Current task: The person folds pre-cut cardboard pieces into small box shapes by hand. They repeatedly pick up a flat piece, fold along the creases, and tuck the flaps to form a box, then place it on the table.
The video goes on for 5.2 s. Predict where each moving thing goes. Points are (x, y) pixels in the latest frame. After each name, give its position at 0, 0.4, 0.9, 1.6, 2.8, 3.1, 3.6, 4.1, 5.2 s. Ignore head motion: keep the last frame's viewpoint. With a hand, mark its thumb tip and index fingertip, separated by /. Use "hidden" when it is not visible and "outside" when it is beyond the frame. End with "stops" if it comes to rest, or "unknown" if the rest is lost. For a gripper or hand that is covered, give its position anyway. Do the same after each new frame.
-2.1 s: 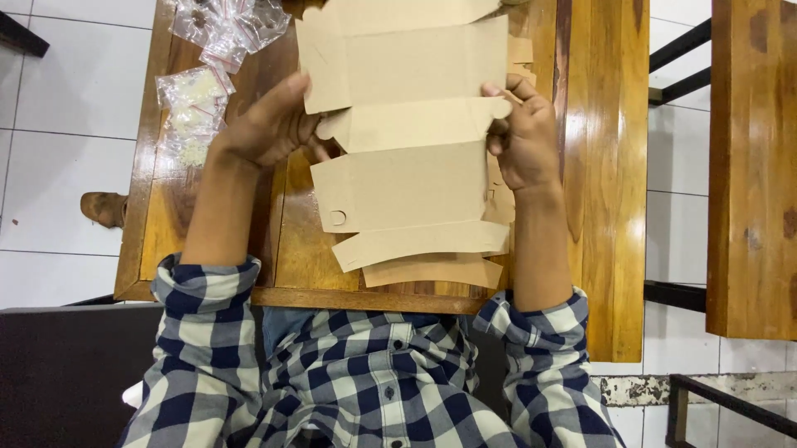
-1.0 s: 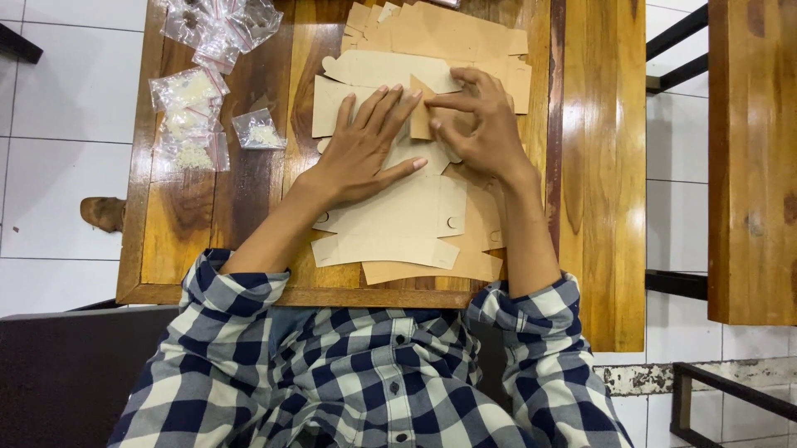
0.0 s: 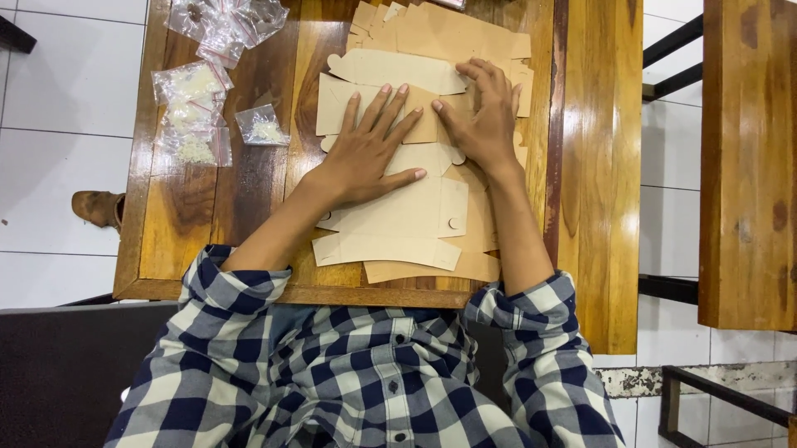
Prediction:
right hand: (433, 102)/(455, 71) (437, 94)/(456, 70) (431, 124)/(464, 56) (432, 135)/(468, 57) (435, 103)/(463, 59) (432, 122)/(462, 59) (431, 132)/(465, 60) (434, 107)/(464, 65) (429, 124)/(458, 67)

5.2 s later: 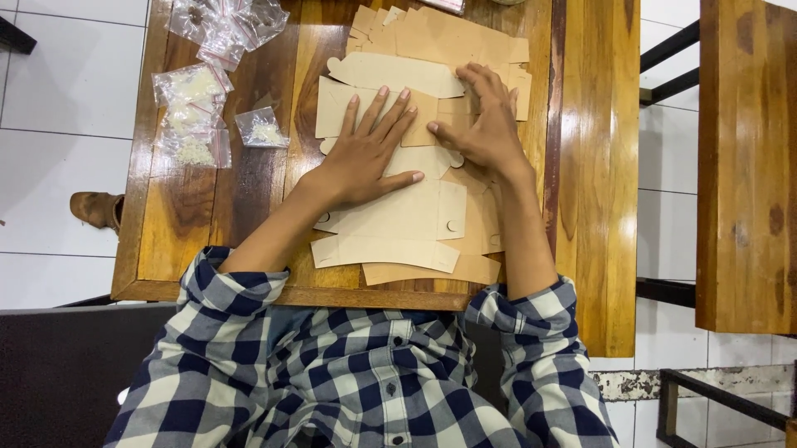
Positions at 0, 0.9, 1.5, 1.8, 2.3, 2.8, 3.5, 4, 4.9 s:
left hand: (423, 175)/(416, 107) (376, 115)/(374, 79) (316, 90)/(324, 66) (325, 84)/(334, 60) (367, 118)/(364, 77) (362, 111)/(360, 74) (359, 145)/(363, 77) (360, 110)/(362, 80) (359, 139)/(365, 80)
right hand: (428, 127)/(456, 71) (424, 122)/(443, 84) (432, 101)/(441, 86) (420, 115)/(405, 98) (427, 135)/(391, 101) (428, 137)/(386, 116) (423, 137)/(381, 121) stops

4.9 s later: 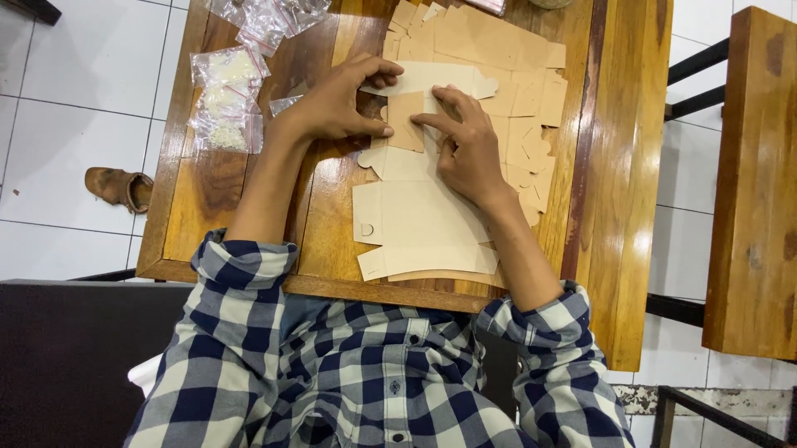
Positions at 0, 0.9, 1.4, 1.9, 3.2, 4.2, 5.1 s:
left hand: (392, 134)/(402, 76) (394, 102)/(400, 79) (392, 135)/(403, 82) (390, 141)/(402, 81) (394, 141)/(403, 64) (396, 115)/(401, 67) (392, 141)/(403, 69)

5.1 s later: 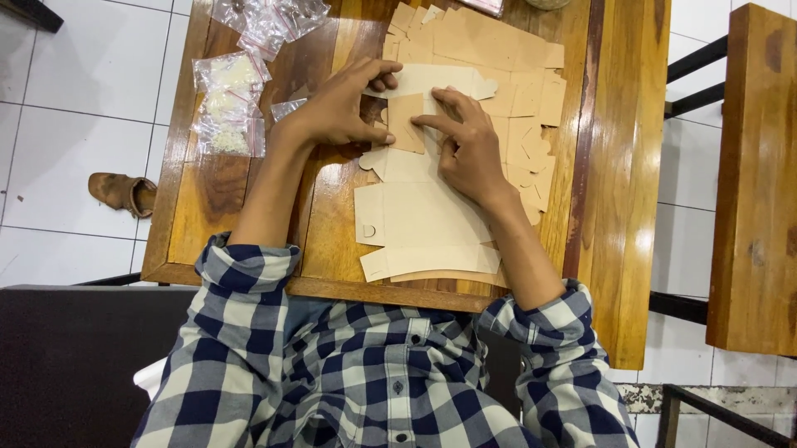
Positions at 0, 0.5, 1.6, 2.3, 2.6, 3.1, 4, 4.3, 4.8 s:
left hand: (392, 143)/(402, 70) (396, 103)/(398, 72) (394, 145)/(402, 73) (397, 103)/(400, 74) (395, 117)/(400, 73) (394, 133)/(402, 71) (394, 124)/(402, 73) (395, 107)/(399, 73) (397, 113)/(402, 79)
right hand: (454, 139)/(415, 119) (453, 137)/(415, 120) (452, 136)/(414, 120) (453, 136)/(415, 120) (454, 139)/(416, 119) (453, 138)/(416, 120) (452, 139)/(415, 121) (453, 139)/(416, 121) (438, 134)/(417, 118)

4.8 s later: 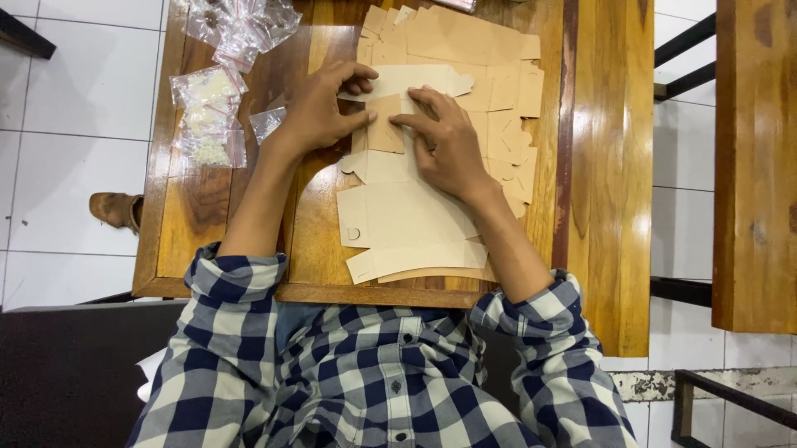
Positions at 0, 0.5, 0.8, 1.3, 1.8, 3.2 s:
cream die-cut cardboard box blank: (406, 172) (415, 169) (416, 165) (387, 168) (380, 195) (378, 198)
left hand: (374, 115)/(376, 81) (399, 159)/(385, 91) (385, 144)/(379, 75) (363, 109)/(383, 61) (413, 135)/(441, 115) (445, 223)/(450, 126)
right hand: (416, 133)/(393, 118) (448, 114)/(443, 74) (478, 109)/(476, 65) (477, 157)/(493, 104) (449, 258)/(497, 201) (464, 219)/(465, 197)

